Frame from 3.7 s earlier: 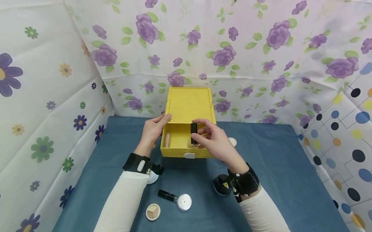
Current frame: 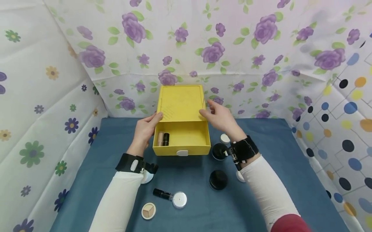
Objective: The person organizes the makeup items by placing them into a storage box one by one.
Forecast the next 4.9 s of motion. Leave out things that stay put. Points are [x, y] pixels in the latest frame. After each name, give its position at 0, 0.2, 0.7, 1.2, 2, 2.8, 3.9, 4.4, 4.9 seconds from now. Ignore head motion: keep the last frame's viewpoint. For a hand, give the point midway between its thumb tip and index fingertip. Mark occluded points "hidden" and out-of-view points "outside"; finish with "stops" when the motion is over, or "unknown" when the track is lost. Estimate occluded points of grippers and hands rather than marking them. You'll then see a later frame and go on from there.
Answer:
black lipstick with clear end: [162, 194] [162, 194] [162, 194] [162, 194] [162, 194] [162, 194] [164, 191] [165, 190] [167, 184]
left hand: [159, 113] [158, 113] [158, 113] [158, 113] [143, 144] [164, 185] [166, 193] [168, 191] [169, 182]
right hand: [201, 106] [198, 108] [198, 113] stops

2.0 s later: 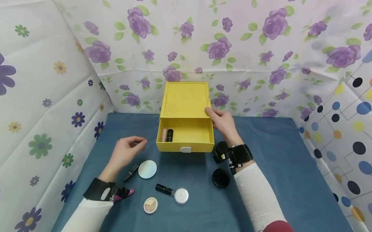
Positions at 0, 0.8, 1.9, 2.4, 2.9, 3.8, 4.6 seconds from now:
black lipstick with clear end: [164, 189] [164, 189] [166, 187] [168, 186] [169, 180] [167, 176] [177, 160]
left hand: [146, 140] [167, 181] [169, 189] [171, 187] [172, 179] [173, 172] [180, 157]

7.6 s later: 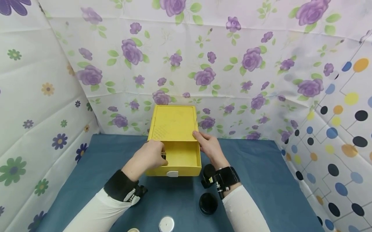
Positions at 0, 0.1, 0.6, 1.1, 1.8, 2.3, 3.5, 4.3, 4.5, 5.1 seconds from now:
left hand: [165, 160] [165, 159] [164, 159] [165, 156] [165, 154] [167, 146] [119, 166] [117, 189] [118, 192] [118, 197]

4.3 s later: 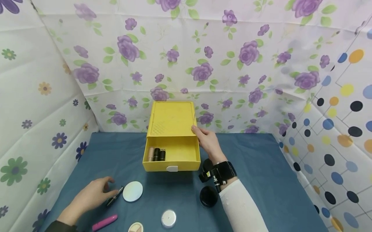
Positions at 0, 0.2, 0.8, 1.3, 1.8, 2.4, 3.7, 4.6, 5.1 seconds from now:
slim black and silver lipstick: [115, 196] [115, 196] [116, 194] [116, 194] [117, 193] [116, 192] [112, 189] [116, 187] [121, 186]
left hand: [118, 185] [119, 188] [119, 193] [120, 192] [120, 192] [118, 191] [116, 186] [118, 180] [124, 178]

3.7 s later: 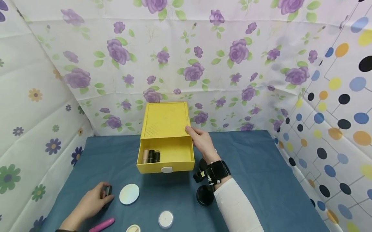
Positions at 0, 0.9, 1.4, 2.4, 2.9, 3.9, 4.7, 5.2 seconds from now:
slim black and silver lipstick: [108, 192] [112, 190] [117, 188] [124, 165] [140, 152] [167, 150] stops
left hand: [112, 189] [114, 183] [119, 180] [128, 156] [143, 144] [170, 148] [169, 153] [168, 155]

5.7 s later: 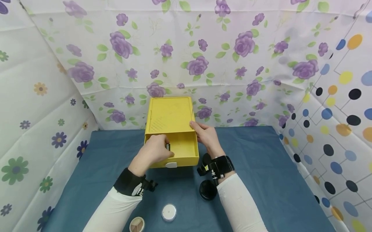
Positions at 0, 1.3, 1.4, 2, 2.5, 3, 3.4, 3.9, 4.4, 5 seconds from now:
left hand: [170, 150] [170, 147] [169, 146] [170, 144] [169, 137] [141, 137] [120, 171] [113, 207] [113, 212] [112, 211]

